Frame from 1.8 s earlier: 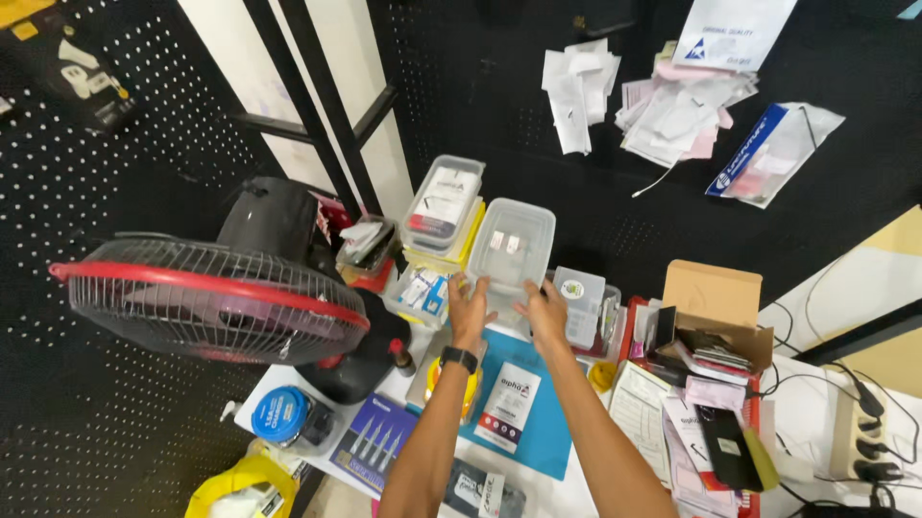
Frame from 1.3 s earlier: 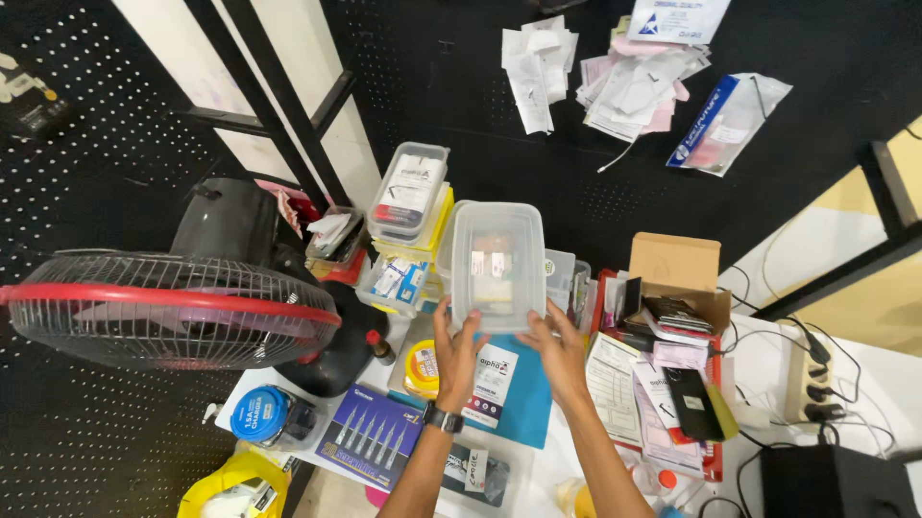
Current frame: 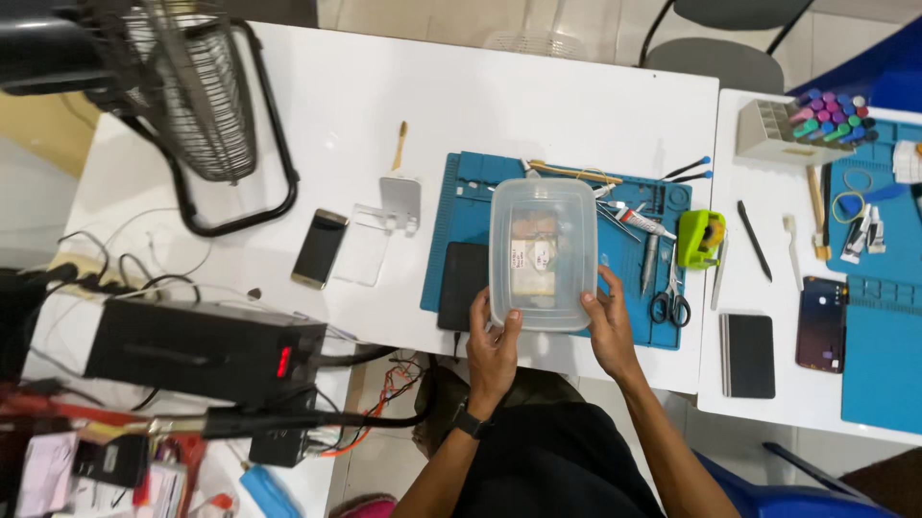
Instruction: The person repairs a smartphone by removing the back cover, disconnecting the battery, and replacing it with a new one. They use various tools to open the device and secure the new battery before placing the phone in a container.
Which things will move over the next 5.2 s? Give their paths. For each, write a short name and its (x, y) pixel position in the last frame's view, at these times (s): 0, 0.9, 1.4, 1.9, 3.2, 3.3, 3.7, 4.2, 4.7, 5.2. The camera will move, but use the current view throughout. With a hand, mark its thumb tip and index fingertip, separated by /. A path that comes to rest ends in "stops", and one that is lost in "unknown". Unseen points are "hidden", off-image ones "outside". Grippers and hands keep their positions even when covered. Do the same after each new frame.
clear plastic container: (543, 255) (562, 249) (534, 236) (514, 252) (507, 258) (526, 258) (578, 257) (569, 258) (566, 258) (574, 259)
clear plastic lid with labels: (543, 253) (563, 246) (534, 233) (514, 249) (507, 255) (526, 255) (578, 254) (570, 256) (567, 260) (561, 238)
black smartphone on charging cable: (462, 285) (486, 297) (469, 283) (426, 294) (467, 356) stops
teal suction cup: hidden hidden hidden hidden (560, 258) (601, 253) hidden hidden hidden hidden
left hand: (516, 310)/(488, 286) (501, 298)/(476, 276) (483, 295)/(447, 268) (437, 295)/(409, 274) (470, 282)/(458, 253) (490, 280)/(477, 249) (534, 274)/(530, 248) (514, 245)/(499, 242) (540, 288)/(532, 247) (540, 290)/(534, 255)
right hand: (586, 294)/(593, 268) (598, 288)/(607, 247) (573, 276)/(583, 235) (551, 292)/(564, 248) (555, 257)/(558, 243) (588, 245)/(594, 235) (624, 262)/(616, 249) (592, 311)/(605, 260) (586, 311)/(585, 286) (587, 291)/(617, 246)

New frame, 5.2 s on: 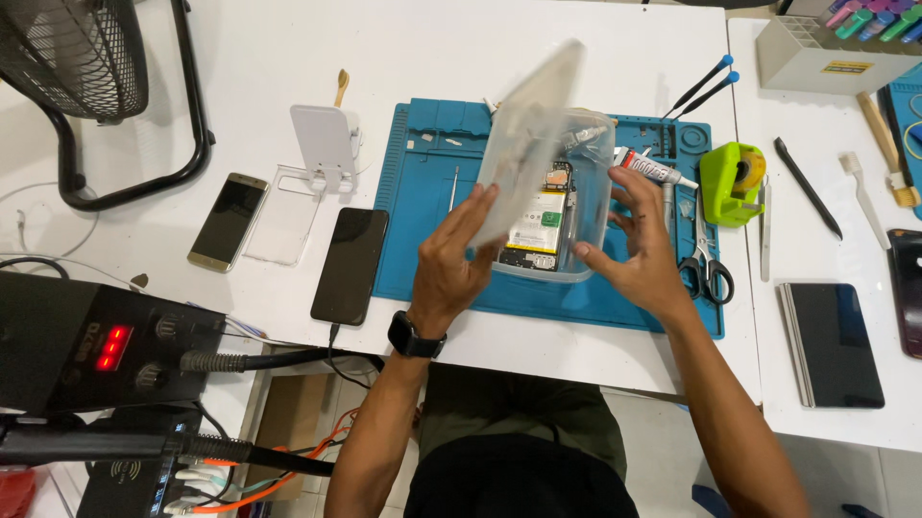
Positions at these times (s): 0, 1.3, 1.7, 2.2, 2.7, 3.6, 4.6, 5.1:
clear plastic container: (555, 197) (551, 196) (548, 202) (507, 177) (442, 180) (441, 179) outside (444, 23)
clear plastic lid with labels: (527, 141) (425, 192) (425, 192) (425, 192) (425, 192) (428, 189) hidden hidden
opened smartphone with exposed battery: (540, 217) (523, 201) (551, 163) (660, 140) (541, 231) stops
left hand: (509, 240)/(499, 193) (487, 221)/(479, 200) (489, 215)/(475, 194) (438, 204)/(440, 182) (373, 189)/(364, 186) (365, 183)/(378, 204) outside/(388, 14) (390, 20)/(403, 39)
right hand: (577, 243)/(614, 172) (521, 203)/(552, 155) (555, 167)/(571, 139) (684, 138)/(697, 123) (548, 233)/(564, 211) (486, 180)/(498, 188) outside/(488, 11) (494, 19)/(493, 59)

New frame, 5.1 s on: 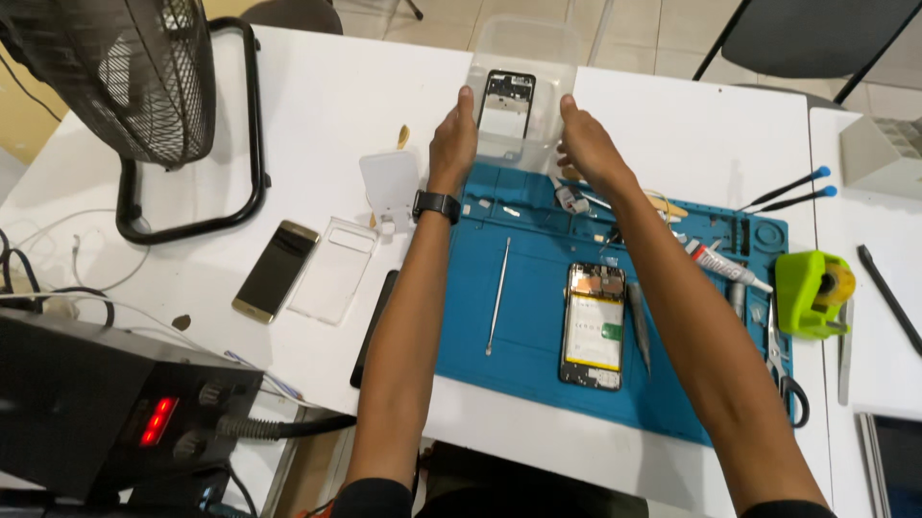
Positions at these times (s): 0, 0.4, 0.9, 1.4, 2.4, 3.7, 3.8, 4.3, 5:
clear plastic container: (519, 94) (534, 171) stops
opened smartphone with exposed battery: (594, 325) (594, 325) (599, 326) (620, 316) (605, 328) (601, 337) (601, 336) (595, 327) (584, 330)
gray precision screwdriver: (638, 322) (638, 322) (642, 317) (691, 263) (664, 277) (589, 259) (591, 262) (497, 218) (623, 261)
yellow pry card: hidden hidden (594, 304) (594, 304) (594, 304) (600, 284) (602, 282) (511, 240) (548, 265)
left hand: (465, 88)/(469, 98) (550, 253)/(535, 229) (624, 349)/(562, 304) (607, 357)/(604, 282) (567, 250)/(553, 219) (593, 290)/(578, 269) (592, 292)/(578, 272) (509, 236)/(493, 208) (619, 268)/(613, 217)
right hand: (571, 95)/(559, 125) (606, 273)/(604, 262) (637, 344)/(650, 313) (699, 290)/(689, 273) (666, 299)/(670, 273) (628, 380)/(636, 305) (627, 376)/(634, 303) (629, 364)/(628, 296) (602, 373)/(615, 306)

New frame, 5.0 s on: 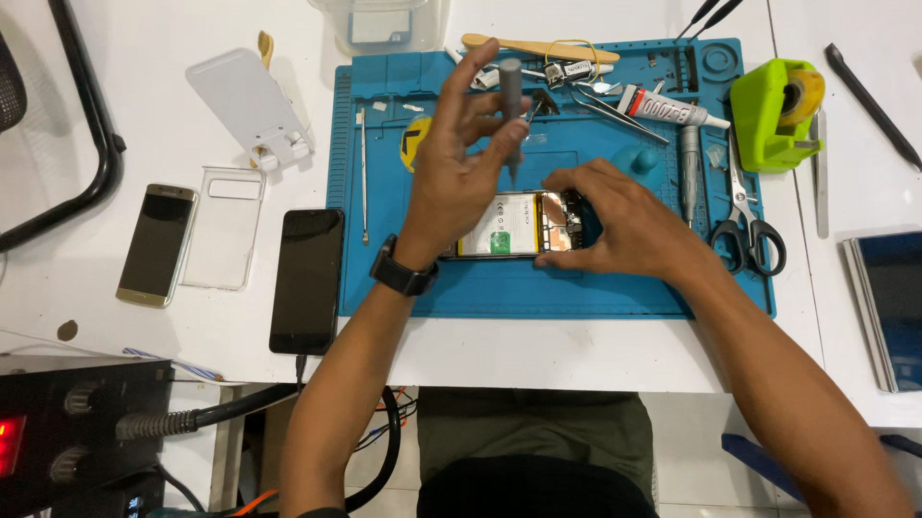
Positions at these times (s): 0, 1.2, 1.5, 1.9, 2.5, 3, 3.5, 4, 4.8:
gray precision screwdriver: (511, 112) (552, 195) (547, 189) (548, 181) (515, 151) (520, 147) (527, 149) (529, 150) (537, 147)
left hand: (521, 130)/(493, 61) (553, 213)/(570, 164) (547, 196)/(557, 160) (543, 185)/(551, 152) (534, 173)/(508, 107) (538, 167)/(516, 106) (542, 169)/(530, 109) (542, 170)/(527, 111) (542, 174)/(541, 112)
right hand: (546, 270)/(546, 190) (541, 258)/(549, 177) (541, 262)/(549, 174) (541, 264)/(548, 175) (547, 240)/(543, 199) (561, 203)/(558, 186) stops

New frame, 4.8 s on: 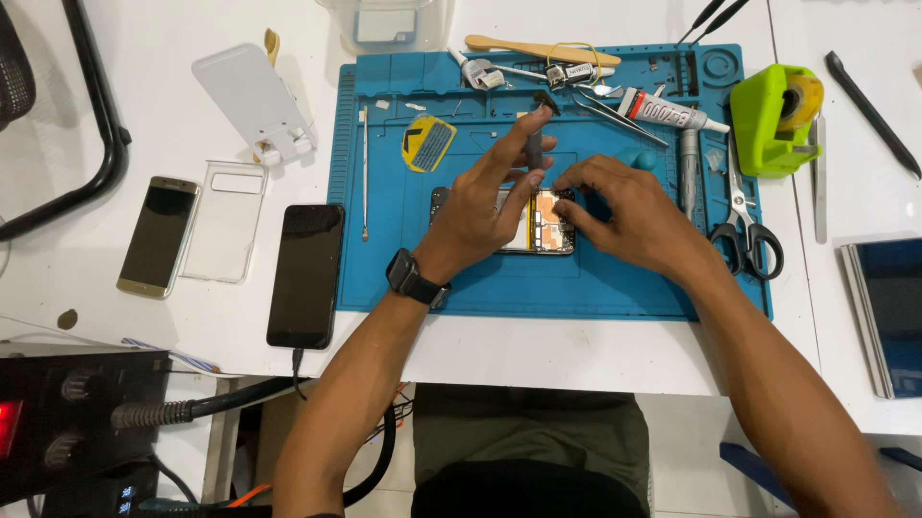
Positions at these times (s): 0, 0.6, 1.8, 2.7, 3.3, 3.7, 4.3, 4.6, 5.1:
opened smartphone with exposed battery: (504, 222) (506, 222) (508, 221) (508, 220) (508, 220) (503, 219) (504, 214) (503, 200) (441, 136)
gray precision screwdriver: (534, 145) (519, 140) (517, 149) (506, 143) (495, 137) (476, 138) (501, 151) (488, 155) (488, 155)
left hand: (539, 172)/(539, 110) (532, 167)/(511, 105) (537, 184)/(509, 108) (529, 172)/(492, 102) (524, 166)/(483, 93) (500, 141)/(472, 125) (518, 184)/(509, 163) (507, 204)/(501, 173) (435, 119)/(442, 122)
right hand: (559, 205)/(556, 186) (567, 205)/(555, 185) (557, 220)/(547, 195) (583, 176)/(583, 165) (585, 176)/(566, 167) (556, 233)/(549, 193) (555, 251)/(538, 165) (563, 223)/(568, 126) (577, 167)/(572, 147)

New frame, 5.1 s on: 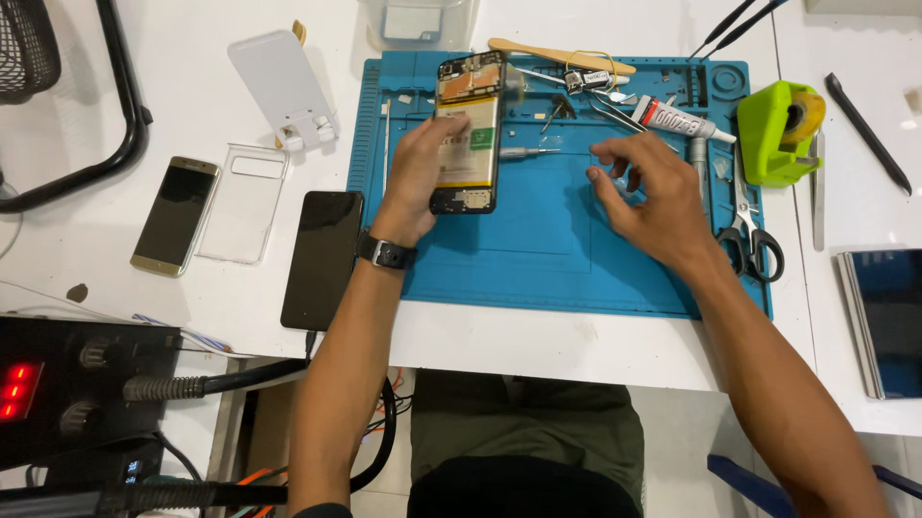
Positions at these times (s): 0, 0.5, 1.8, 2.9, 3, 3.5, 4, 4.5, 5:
opened smartphone with exposed battery: (468, 132) (438, 122) (397, 102) (522, 165) (526, 166) (532, 166) (533, 169) (490, 127) (387, 109)
gray precision screwdriver: (519, 152) (519, 152) (498, 180) hidden hidden hidden hidden (520, 154) (520, 154)
left hand: (462, 116)/(466, 121) (428, 111)/(440, 112) (379, 88)/(387, 90) (512, 149)/(512, 145) (517, 156)/(515, 146) (523, 164)/(522, 148) (539, 169)/(522, 150) (492, 123)/(481, 107) (400, 110)/(375, 87)
right hand: (595, 169)/(593, 150) (543, 101)/(548, 45) (471, 207)/(469, 145) (561, 165)/(543, 161) (553, 165)/(537, 160) (557, 170)/(543, 163) (555, 169)/(543, 163) (543, 179)/(528, 168) (400, 172)/(414, 183)

